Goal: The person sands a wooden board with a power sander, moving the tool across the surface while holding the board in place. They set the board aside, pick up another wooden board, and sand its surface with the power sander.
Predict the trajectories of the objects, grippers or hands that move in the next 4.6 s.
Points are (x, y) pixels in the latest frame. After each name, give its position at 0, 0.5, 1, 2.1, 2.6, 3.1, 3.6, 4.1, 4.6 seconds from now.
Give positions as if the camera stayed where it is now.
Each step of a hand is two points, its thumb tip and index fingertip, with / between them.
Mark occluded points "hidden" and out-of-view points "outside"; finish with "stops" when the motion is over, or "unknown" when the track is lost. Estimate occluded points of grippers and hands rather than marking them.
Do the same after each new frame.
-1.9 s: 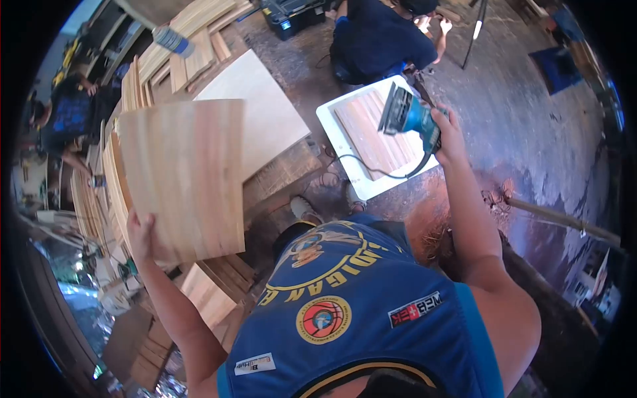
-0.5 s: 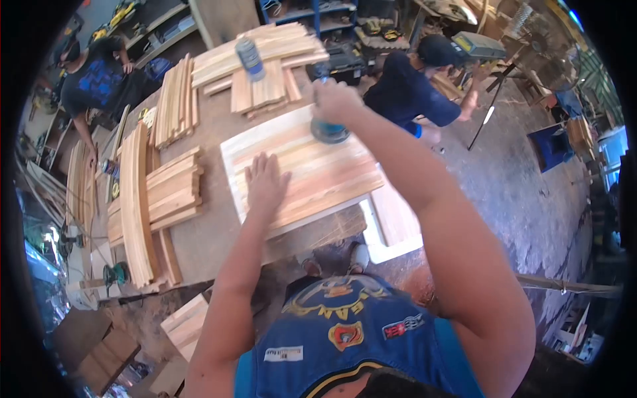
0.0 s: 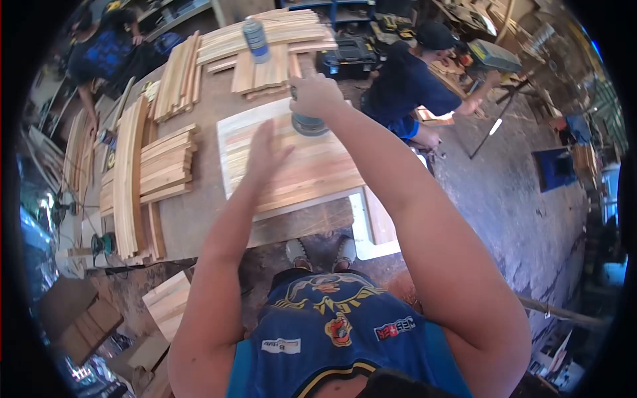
teal power sander: (309, 115) (254, 120) (224, 128) (242, 129) (223, 140) (240, 133) (281, 121) (316, 108) (335, 102)
left hand: (291, 148)/(272, 120) (273, 124)/(254, 112) (245, 125)/(230, 118) (270, 187)/(263, 165) (270, 188)/(266, 167) (269, 184)/(260, 161) (272, 166)/(253, 145) (261, 149)/(243, 134) unknown
right hand: (293, 104)/(292, 86) (236, 114)/(235, 97) (214, 120)/(214, 113) (229, 121)/(227, 103) (209, 134)/(206, 115) (229, 120)/(225, 105) (272, 106)/(268, 90) (307, 94)/(305, 74) (322, 84)/(325, 66)

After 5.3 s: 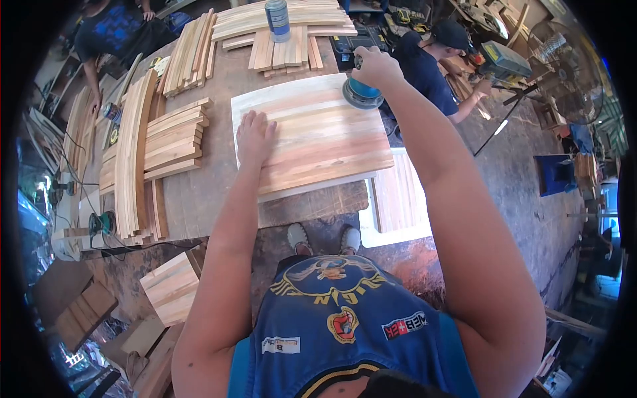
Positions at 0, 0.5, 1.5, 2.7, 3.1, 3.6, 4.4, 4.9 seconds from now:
teal power sander: (364, 88) (344, 88) (252, 116) (304, 105) (341, 94) (364, 87) (344, 98) (296, 112)
striped wooden board: (317, 138) (314, 138) (300, 148) (303, 143) (312, 139) (314, 137) (311, 139) (303, 142)
left hand: (273, 124)/(261, 113) (268, 126)/(259, 115) (270, 166)/(252, 150) stops
right hand: (355, 72)/(358, 52) (335, 75)/(336, 55) (238, 106)/(233, 88) (294, 93)/(291, 75) (332, 77)/(333, 59) (356, 72)/(357, 52) (336, 85)/(335, 65) (283, 101)/(278, 81)

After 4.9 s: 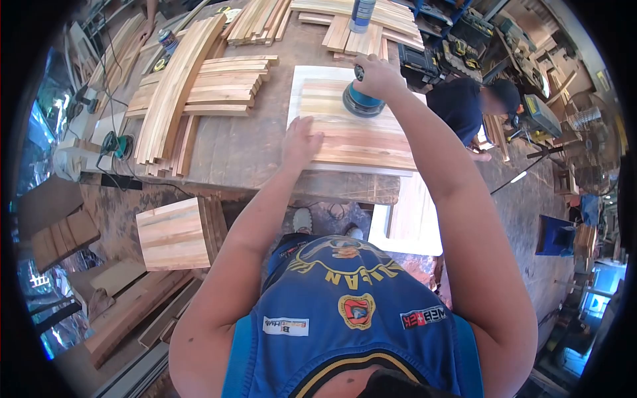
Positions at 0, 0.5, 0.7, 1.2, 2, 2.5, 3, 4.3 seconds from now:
teal power sander: (364, 96) (326, 96) (316, 96) (350, 95) (423, 97) (424, 100) (424, 98) (334, 93)
striped wooden board: (358, 125) (357, 126) (359, 127) (360, 128) (373, 124) (373, 125) (372, 127) (388, 131)
left hand: (319, 134)/(309, 118) (319, 134)/(308, 118) (321, 134)/(312, 117) (320, 133)/(310, 116) (340, 129)/(327, 107) (339, 129)/(327, 107) (340, 128)/(328, 107) (345, 98)/(341, 83)
right hand: (357, 82)/(356, 63) (316, 83)/(314, 64) (305, 84)/(302, 65) (342, 82)/(340, 61) (420, 80)/(423, 64) (420, 91)/(420, 73) (419, 86)/(421, 69) (327, 85)/(327, 75)

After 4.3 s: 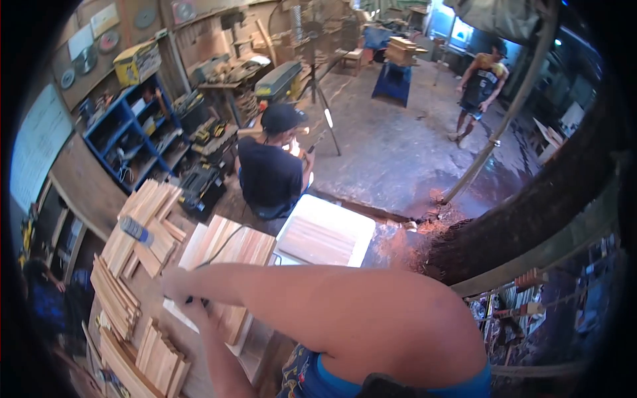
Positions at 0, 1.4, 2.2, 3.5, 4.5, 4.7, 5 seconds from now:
teal power sander: (189, 297) (210, 258) (214, 228) (209, 240) (184, 313) (185, 300) (196, 269)
striped wooden board: (231, 267) (225, 272) (225, 272) (215, 290) (213, 299) (214, 293) (214, 290)
left hand: (195, 290)/(183, 286) (213, 250)/(202, 254) (224, 225)/(206, 226) (198, 317)/(182, 315) (193, 313)/(177, 313) (200, 306)/(181, 310) (208, 303)/(189, 305)
right hand: (181, 300)/(174, 295) (200, 257)/(185, 246) (208, 227)/(194, 218) (199, 237)/(186, 223) (173, 315)/(156, 304) (175, 302)/(159, 292) (185, 267)/(171, 255)

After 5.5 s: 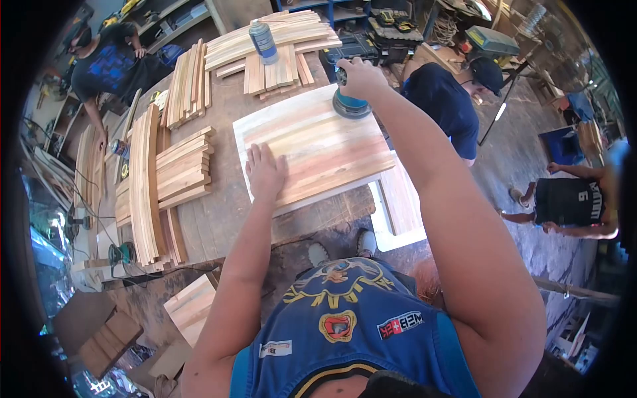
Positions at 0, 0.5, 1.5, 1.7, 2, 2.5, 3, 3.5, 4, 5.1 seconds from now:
teal power sander: (351, 99) (327, 96) (259, 126) (281, 118) (313, 107) (296, 115) (254, 134) (295, 123) (342, 112) (288, 146)
striped wooden board: (317, 152) (320, 155) (308, 158) (308, 156) (309, 158) (306, 157) (307, 156) (306, 156) (302, 158) (309, 157)
left hand: (281, 157)/(262, 144) (280, 158)/(261, 145) (272, 161)/(264, 152) (274, 161)/(265, 150) (275, 161)/(266, 149) (275, 160)/(263, 145) (272, 158)/(245, 143) (278, 160)/(264, 147) stops
right hand: (344, 88)/(341, 65) (316, 88)/(311, 66) (248, 122)/(239, 102) (269, 110)/(263, 91) (304, 100)/(299, 76) (287, 106)/(280, 85) (242, 129)/(232, 108) (286, 111)/(278, 91) (334, 99)/(331, 79) (280, 140)/(268, 118)

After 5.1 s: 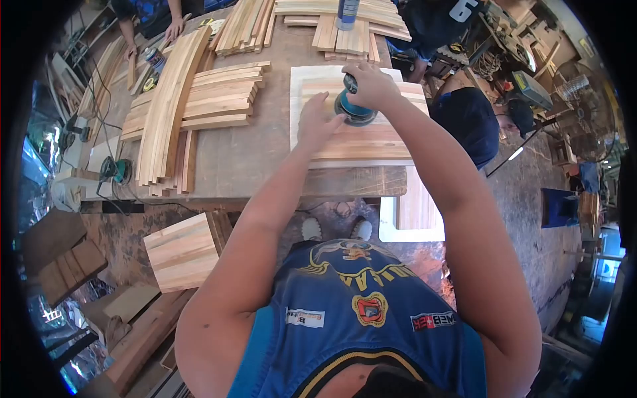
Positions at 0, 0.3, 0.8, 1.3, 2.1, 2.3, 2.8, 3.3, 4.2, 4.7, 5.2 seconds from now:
teal power sander: (355, 103) (321, 107) (317, 111) (356, 108) (405, 108) (414, 111) (428, 110) (415, 108) (321, 105) (307, 111) (312, 118)
left hand: (341, 118)/(326, 93) (338, 105)/(320, 87) (333, 112)/(312, 91) (371, 110)/(349, 88) (413, 115)/(395, 93) (421, 117)/(403, 93) (403, 115)/(396, 93) (312, 112)/(300, 97) (322, 117)/(301, 93) (326, 111)/(311, 88) (331, 121)/(313, 97)
right hand: (351, 95)/(345, 71) (311, 97)/(305, 76) (309, 100)/(302, 80) (356, 99)/(346, 78) (408, 102)/(401, 80) (415, 104)/(408, 81) (424, 101)/(419, 76) (412, 100)/(409, 77) (313, 100)/(307, 77) (298, 101)/(293, 80) (308, 113)/(299, 89)

